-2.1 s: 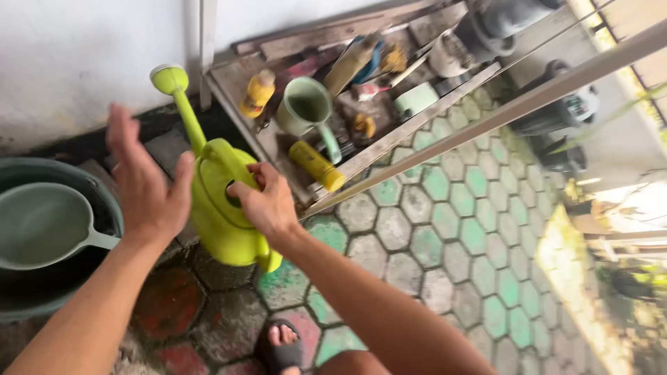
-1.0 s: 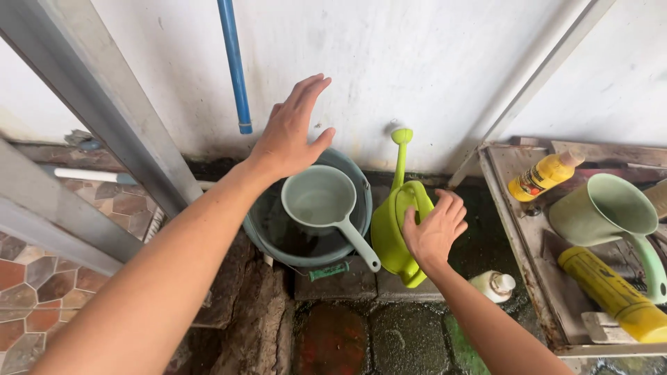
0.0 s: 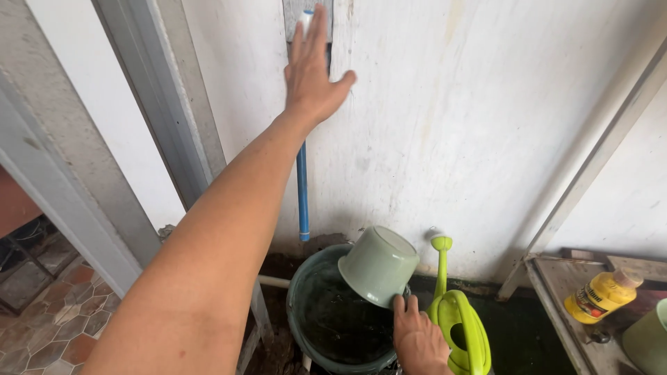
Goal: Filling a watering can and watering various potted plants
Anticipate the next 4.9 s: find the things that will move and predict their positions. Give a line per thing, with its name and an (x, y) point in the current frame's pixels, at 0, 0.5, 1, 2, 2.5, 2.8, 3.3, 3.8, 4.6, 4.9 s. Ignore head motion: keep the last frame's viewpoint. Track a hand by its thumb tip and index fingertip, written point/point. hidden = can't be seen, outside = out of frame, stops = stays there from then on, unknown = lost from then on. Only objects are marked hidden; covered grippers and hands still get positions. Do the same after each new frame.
gray-green water dipper: (377, 266) (352, 252) (340, 271) (350, 272) (359, 268) (359, 270) (365, 271) (361, 271) (370, 274) (366, 276)
blue hose: (302, 182) (302, 182) (309, 147) (312, 152) (315, 157) (318, 157) (319, 162) (320, 165) (327, 166) (321, 166)
white plastic tap: (308, 21) (307, 41) (307, 41) hidden hidden hidden hidden hidden hidden hidden
left hand: (352, 74)/(320, 5) (351, 93)/(293, 43) (283, 174)/(315, 179) (304, 190)/(320, 193) (329, 203)/(330, 191) (328, 199)/(332, 187) (317, 187)/(333, 187) (346, 210)/(329, 187) (338, 207)/(334, 185) (327, 207)/(330, 185)
right hand: (408, 322)/(399, 311) (359, 298)/(373, 299) (357, 305)/(369, 310) (364, 312)/(365, 310) (365, 308)/(370, 306) (366, 309)/(370, 305) (369, 309)/(374, 305) (368, 314)/(370, 306) (374, 314)/(379, 309) (370, 317)/(375, 310)

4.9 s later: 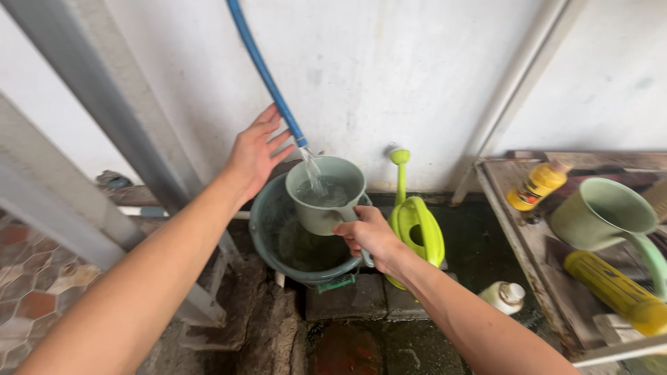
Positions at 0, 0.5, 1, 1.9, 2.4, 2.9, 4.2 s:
gray-green water dipper: (326, 193) (325, 193) (325, 195) (327, 196) (325, 197) (321, 197) (310, 199)
blue hose: (263, 73) (265, 73) (267, 74) (266, 77) (265, 76) (257, 72) (254, 124)
left hand: (278, 124)/(279, 102) (260, 114)/(278, 103) (278, 121)/(278, 103) (268, 119)/(275, 103) (268, 116)/(271, 104) (266, 108)/(263, 106) outside
right hand: (334, 231)/(338, 225) (334, 234)/(336, 228) (335, 235)/(335, 228) (339, 240)/(342, 233) (337, 242)/(337, 234) (335, 244)/(333, 236) (324, 248)/(324, 239)

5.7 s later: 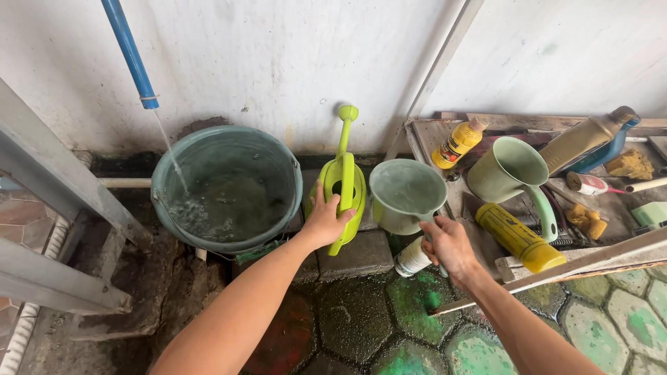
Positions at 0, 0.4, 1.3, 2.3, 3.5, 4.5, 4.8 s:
gray-green water dipper: (406, 194) (395, 193) (393, 186) (391, 181) (388, 175) stops
right hand: (424, 226)/(420, 234) (408, 224)/(409, 234) (401, 218)/(408, 227) (397, 217)/(408, 220) (390, 216)/(405, 215) (385, 215)/(400, 214) (384, 215)/(399, 214)

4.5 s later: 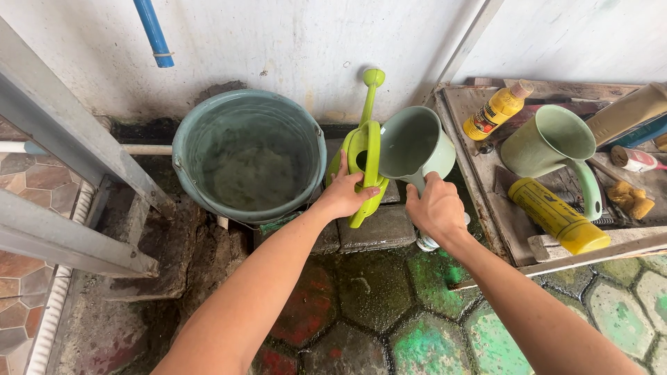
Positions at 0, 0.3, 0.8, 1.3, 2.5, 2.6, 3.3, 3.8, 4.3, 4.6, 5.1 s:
lime green watering can: (361, 164) (361, 163) (361, 163) (360, 163) (345, 156) (345, 154) (343, 152) (353, 163) (376, 148) (356, 167) (440, 91)
gray-green water dipper: (415, 145) (415, 144) (415, 144) (414, 145) (397, 137) (397, 135) (386, 129) (337, 92) (270, 135) stops
left hand: (379, 188)/(367, 183) (379, 188)/(367, 182) (377, 185)/(371, 186) (377, 185)/(372, 186) (364, 178)/(358, 186) (365, 178)/(360, 184) (359, 182)/(358, 186) (365, 193)/(371, 186) (375, 158)/(370, 158) (374, 141)/(366, 146) (493, 6)/(449, 78)
right hand: (412, 189)/(427, 188) (410, 189)/(426, 188) (404, 189)/(420, 190) (394, 193)/(411, 192) (368, 202)/(383, 189) (368, 202)/(383, 189) (360, 200)/(373, 187) (359, 178)/(354, 160) (295, 166)/(299, 114) (367, 131)/(383, 100) outside

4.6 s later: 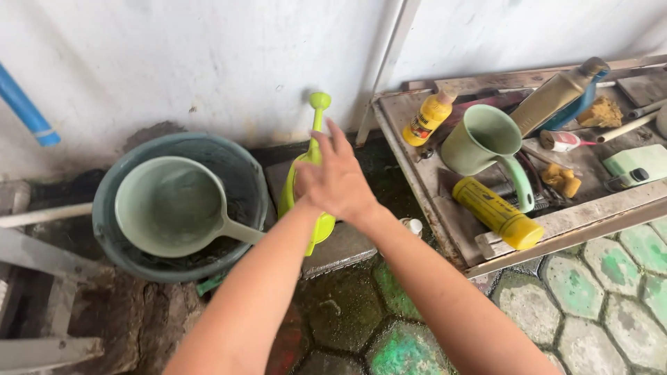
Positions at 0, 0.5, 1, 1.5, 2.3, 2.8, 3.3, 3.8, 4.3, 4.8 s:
lime green watering can: (304, 193) (351, 130) hidden hidden hidden hidden outside outside outside outside
left hand: (318, 165)/(311, 169) (383, 44)/(363, 111) unknown
right hand: (297, 167)/(309, 133) outside/(385, 3) unknown

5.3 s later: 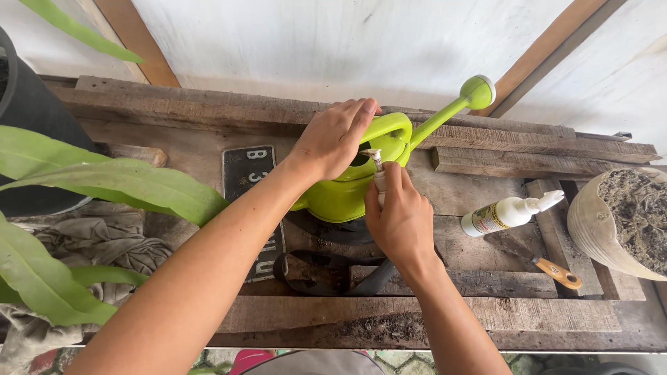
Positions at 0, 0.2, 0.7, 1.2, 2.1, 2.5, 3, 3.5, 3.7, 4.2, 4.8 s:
white pump bottle: (380, 185) (381, 185) (382, 183) (382, 186) (382, 191) (384, 188) (385, 183) (385, 182) (384, 185) (384, 188) (457, 168)
left hand: (374, 101)/(380, 119) (377, 101)/(378, 116) (376, 100)/(378, 123) (375, 101)/(373, 131) (368, 94)/(373, 128) (366, 97)/(373, 128) (362, 96)/(374, 117) (355, 96)/(367, 89) (353, 95)/(368, 99) (357, 93)/(369, 107) (365, 102)/(366, 121)
right hand: (374, 186)/(381, 169) (377, 188)/(385, 141) (376, 187)/(388, 139) (376, 189)/(385, 169) (375, 193)/(380, 152) (378, 188)/(381, 142) (384, 183)/(386, 136) (383, 183)/(388, 137) (377, 184)/(379, 162) (376, 186)/(381, 170) (446, 161)/(481, 136)

